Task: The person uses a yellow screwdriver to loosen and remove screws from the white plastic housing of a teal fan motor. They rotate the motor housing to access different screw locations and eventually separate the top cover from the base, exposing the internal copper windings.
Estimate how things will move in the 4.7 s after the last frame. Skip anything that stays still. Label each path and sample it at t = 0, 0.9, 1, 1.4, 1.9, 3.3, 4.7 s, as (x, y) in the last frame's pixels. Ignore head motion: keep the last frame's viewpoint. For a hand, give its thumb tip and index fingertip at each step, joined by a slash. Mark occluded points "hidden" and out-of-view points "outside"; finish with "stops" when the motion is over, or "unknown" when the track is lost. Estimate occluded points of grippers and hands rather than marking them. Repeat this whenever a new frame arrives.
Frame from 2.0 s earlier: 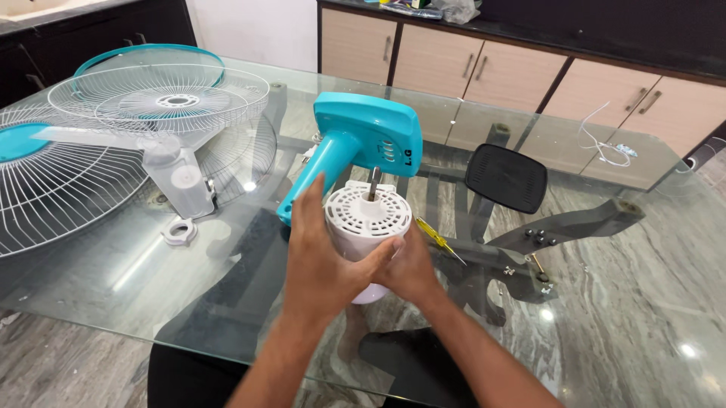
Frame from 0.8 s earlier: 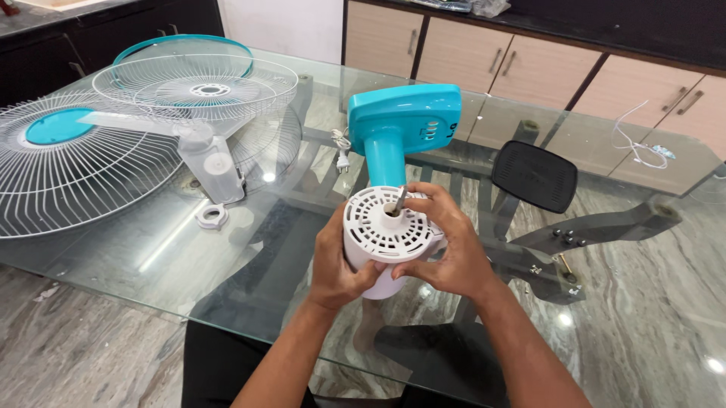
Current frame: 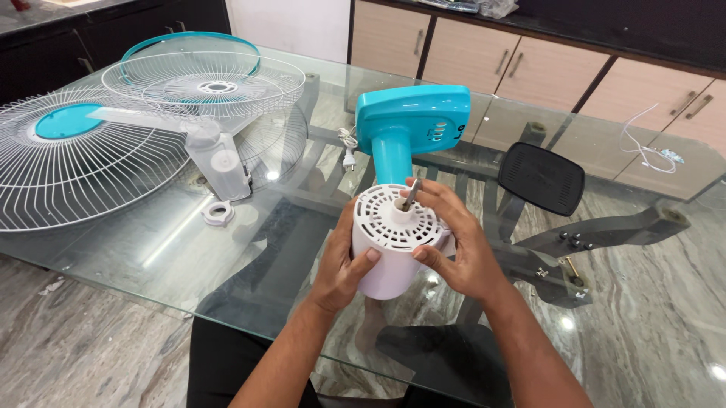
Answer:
yellow screwdriver: hidden hidden hidden (468, 232) (521, 183) (467, 222) (477, 229)
left hand: (380, 252)/(371, 194) (382, 244)/(371, 199) (383, 246)/(370, 197) (402, 256)/(357, 205) (399, 250)/(345, 213) (420, 277)/(358, 213) (400, 254)/(353, 197)
right hand: (410, 253)/(407, 193) (411, 245)/(402, 199) (428, 232)/(414, 189) (464, 234)/(476, 212) (508, 180)/(519, 174) (445, 229)/(468, 188) (454, 230)/(486, 211)

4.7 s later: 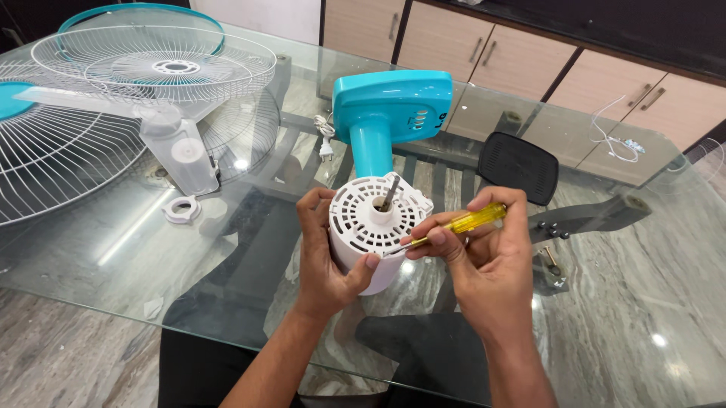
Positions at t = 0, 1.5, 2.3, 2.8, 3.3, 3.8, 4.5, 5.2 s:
white fan motor housing: (372, 233) (379, 227) (382, 230) (382, 232) (384, 231) (389, 239) (389, 243) (390, 245)
yellow screwdriver: (463, 224) (472, 267) (484, 253) (481, 257) (473, 233) (476, 305) (479, 295) (477, 297)
left hand: (382, 251)/(331, 190) (386, 241)/(334, 188) (391, 252)/(339, 192) (390, 254)/(340, 192) (392, 270)/(342, 193) (418, 294)/(348, 207) (421, 290)/(347, 232) (422, 296)/(350, 233)
right hand: (438, 225)/(471, 204) (451, 255)/(486, 261) (455, 242)/(503, 227) (448, 248)/(497, 238) (445, 238)/(483, 215) (454, 300)/(504, 298) (469, 290)/(496, 283) unknown

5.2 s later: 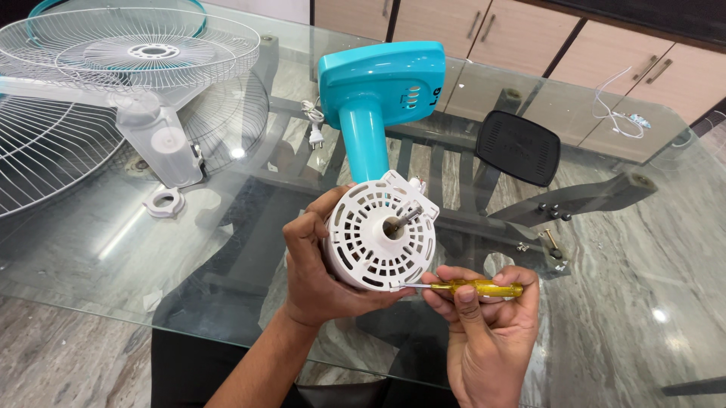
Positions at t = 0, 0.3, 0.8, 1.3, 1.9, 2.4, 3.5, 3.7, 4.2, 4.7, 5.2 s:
white fan motor housing: (380, 237) (380, 237) (380, 237) (370, 222) (371, 222) (371, 222) (369, 218) (370, 218) (364, 210) (356, 202) (363, 204)
yellow screwdriver: (474, 288) (473, 289) (473, 290) (477, 289) (479, 256) (458, 262) (466, 300) (466, 304) (444, 310) (448, 283) (485, 243)
left hand: (415, 289)/(336, 225) (415, 289)/(334, 227) (416, 291)/(336, 224) (406, 271)/(325, 206) (405, 269)/(325, 202) (407, 266)/(327, 201) (403, 262)/(325, 195) (404, 261)/(324, 195) (411, 241)/(330, 202) (405, 226)/(323, 196) (408, 234)/(320, 196)

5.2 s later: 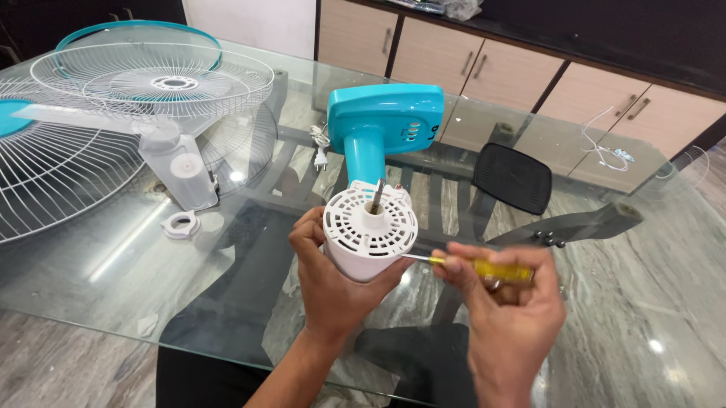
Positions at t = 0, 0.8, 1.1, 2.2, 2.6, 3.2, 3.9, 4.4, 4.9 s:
white fan motor housing: (369, 231) (366, 235) (370, 235) (368, 236) (369, 236) (382, 243) (382, 245) (384, 247) (389, 250)
yellow screwdriver: (481, 267) (392, 289) (389, 291) (396, 299) (402, 297) (411, 290) (415, 307) (412, 301) (419, 310)
left hand: (410, 259)/(330, 223) (396, 266)/(347, 200) (391, 274)/(348, 201) (391, 281)/(342, 203) (396, 282)/(339, 211) (410, 291)/(347, 219) (405, 292)/(346, 220) (389, 293)/(349, 208) (411, 297)/(351, 230)
right hand: (459, 260)/(489, 259) (388, 299)/(387, 285) (382, 299)/(383, 295) (390, 313)/(391, 301) (396, 305)/(399, 292) (408, 301)/(408, 291) (409, 320)/(408, 312) (406, 315)/(408, 303) (412, 322)/(416, 309)

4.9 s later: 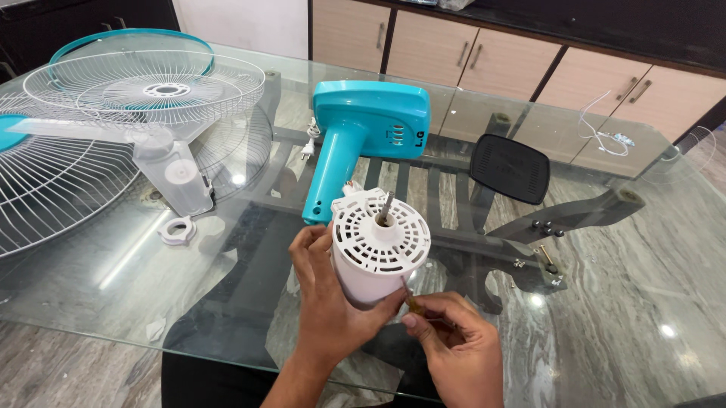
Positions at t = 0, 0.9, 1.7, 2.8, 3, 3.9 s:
white fan motor housing: (379, 246) (388, 248) (386, 248) (393, 246) (395, 247) (403, 247)
yellow screwdriver: (414, 305) (409, 297) (423, 330) (424, 299) (425, 292) (449, 340)
left hand: (404, 293)/(339, 228) (417, 296)/(339, 217) (423, 298)/(340, 219) (407, 293)/(342, 234) (412, 293)/(347, 226) (419, 300)/(353, 223)
right hand: (407, 317)/(411, 304) (401, 305)/(405, 293) (410, 309)/(411, 306) (417, 304)/(423, 287) (417, 304)/(427, 283) (431, 314)/(436, 312)

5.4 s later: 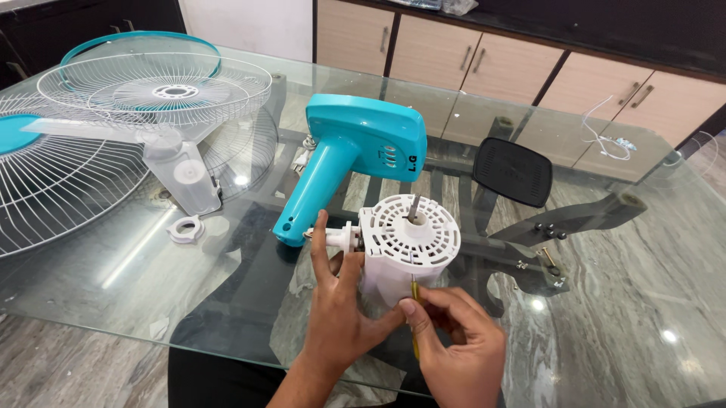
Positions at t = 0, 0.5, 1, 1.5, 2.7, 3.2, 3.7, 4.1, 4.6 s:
yellow screwdriver: (416, 300) (428, 323) (427, 294) (419, 312) (499, 261) (468, 226) (468, 223) (459, 251) hidden
left hand: (416, 300)/(365, 231) (408, 296)/(370, 236) (412, 294)/(364, 235) (413, 298)/(358, 230) (411, 298)/(365, 233) (415, 294)/(353, 188) (421, 292)/(367, 186) (419, 299)/(376, 168) (432, 282)/(388, 175)
right hand: (405, 302)/(412, 288) (415, 301)/(416, 294) (422, 301)/(429, 288) (416, 305)/(420, 296) (478, 250)/(466, 242) (446, 227)/(438, 224) (443, 231)/(438, 226) (420, 299)/(434, 217) (393, 301)/(415, 216)

